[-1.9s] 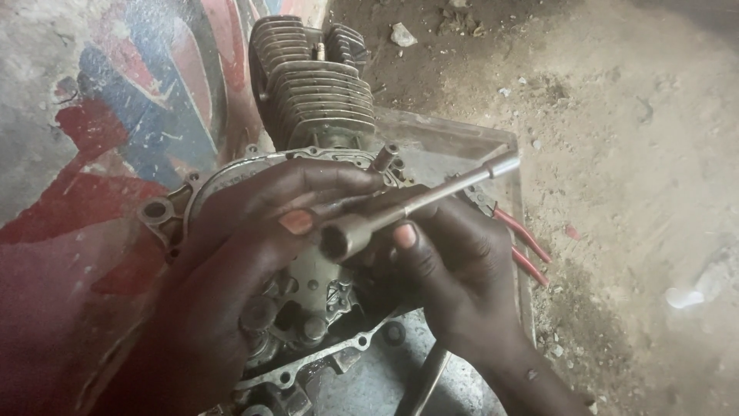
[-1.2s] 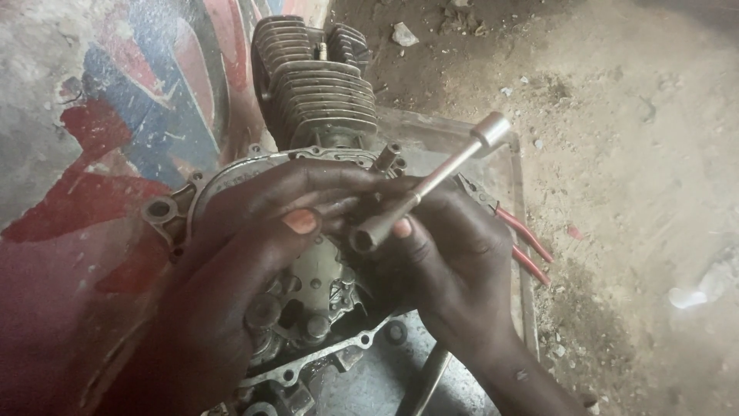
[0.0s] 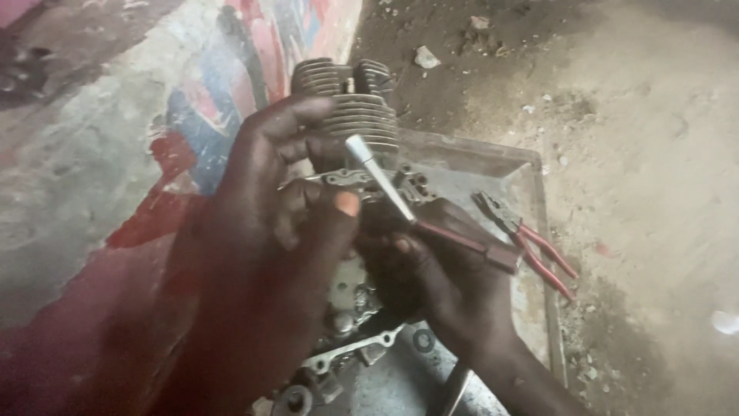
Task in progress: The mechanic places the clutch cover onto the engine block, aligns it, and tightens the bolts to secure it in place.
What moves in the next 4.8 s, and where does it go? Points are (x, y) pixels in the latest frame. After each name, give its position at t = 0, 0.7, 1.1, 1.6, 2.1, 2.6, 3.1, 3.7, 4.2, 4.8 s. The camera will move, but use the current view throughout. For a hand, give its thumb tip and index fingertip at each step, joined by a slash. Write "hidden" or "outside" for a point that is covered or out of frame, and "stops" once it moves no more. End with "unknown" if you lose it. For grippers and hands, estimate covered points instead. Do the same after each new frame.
Y-shaped metal socket wrench: (412, 222) (414, 222) (433, 217) (418, 227) (422, 227) (425, 238) (425, 240) (432, 232) (426, 226) (421, 224)
left hand: (350, 198)/(340, 120) (465, 315)/(444, 226) (454, 281)/(455, 227) (405, 208)/(371, 188) (508, 322)/(404, 139) (409, 242)/(440, 184) (394, 222)/(346, 241) (516, 311)/(461, 192) (403, 235)/(414, 166) (408, 247)/(415, 167)
right hand: (399, 245)/(385, 233) (425, 243)/(415, 238) (413, 241)/(404, 235) (407, 245)/(384, 231) (410, 244)/(383, 235) (399, 250)/(382, 235) (394, 247)/(385, 244) (392, 256)/(396, 250) (408, 250)/(395, 226) (409, 250)/(397, 231)

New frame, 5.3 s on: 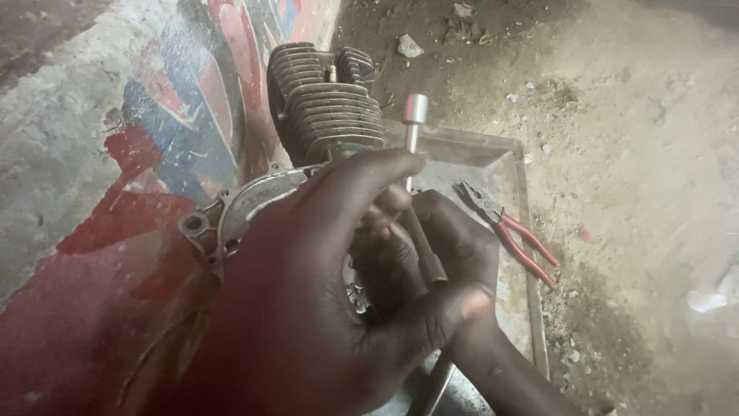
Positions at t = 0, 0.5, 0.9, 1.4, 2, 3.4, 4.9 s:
Y-shaped metal socket wrench: (408, 206) (402, 218) (400, 222) (397, 221) (402, 209) (399, 217) (407, 221)
left hand: (469, 283)/(421, 160) (337, 200)/(341, 145) (369, 208)/(300, 178) (366, 203)/(316, 167) (428, 221)/(399, 170) (431, 230)/(367, 107) (383, 260)/(414, 160)
right hand: (421, 227)/(393, 222) (396, 236)/(377, 244) (387, 236)/(370, 220) (383, 235)/(370, 223) (370, 237)/(372, 234) (391, 249)/(383, 233) (373, 236)/(365, 230)

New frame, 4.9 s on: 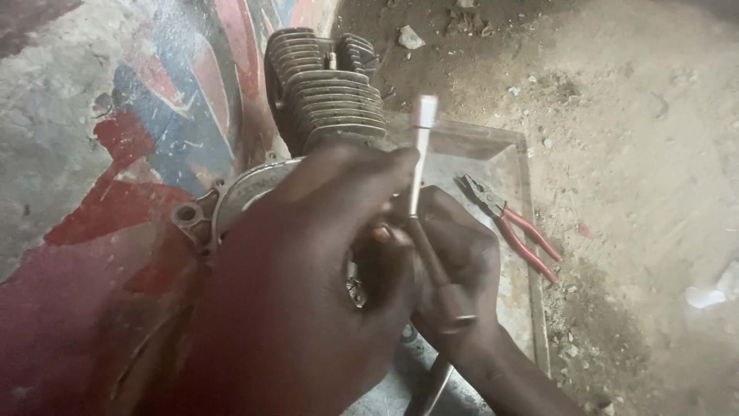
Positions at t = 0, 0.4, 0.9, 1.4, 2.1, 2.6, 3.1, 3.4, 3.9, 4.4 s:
Y-shaped metal socket wrench: (412, 216) (411, 214) (407, 207) (400, 214) (421, 189) (424, 205) (413, 193) (416, 204) (402, 217) (401, 211)
left hand: (388, 257)/(422, 153) (388, 216)/(416, 136) (381, 194)/(322, 180) (407, 185)/(354, 99) (363, 198)/(326, 117) (401, 205)/(374, 129) (365, 193)/(347, 119) (355, 211)/(342, 140) (399, 221)/(397, 156) (377, 220)/(385, 160)
right hand: (377, 231)/(368, 225) (386, 229)/(371, 225) (396, 224)/(379, 206) (380, 259)/(391, 238) (388, 224)/(381, 203) (410, 223)/(376, 217) (475, 281)/(476, 285) (382, 236)/(383, 251) (398, 231)/(365, 240) (377, 245)/(372, 235)

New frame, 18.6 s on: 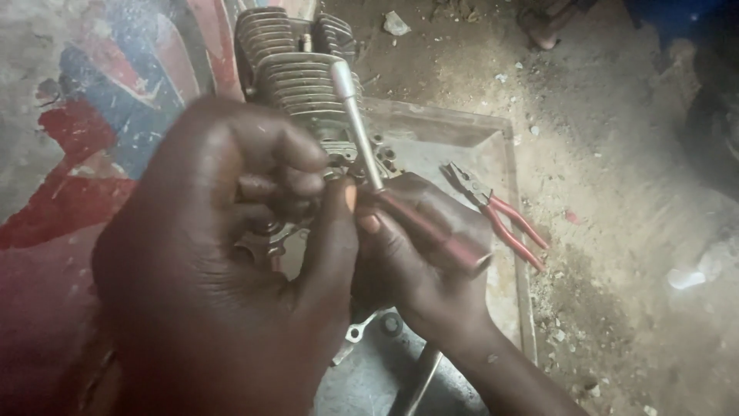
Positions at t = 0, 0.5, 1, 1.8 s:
Y-shaped metal socket wrench: (379, 191) (385, 201) (400, 174) (402, 164)
right hand: (373, 224)/(361, 197) (365, 224)/(367, 198) (404, 196)/(363, 169) (362, 202)/(372, 185)

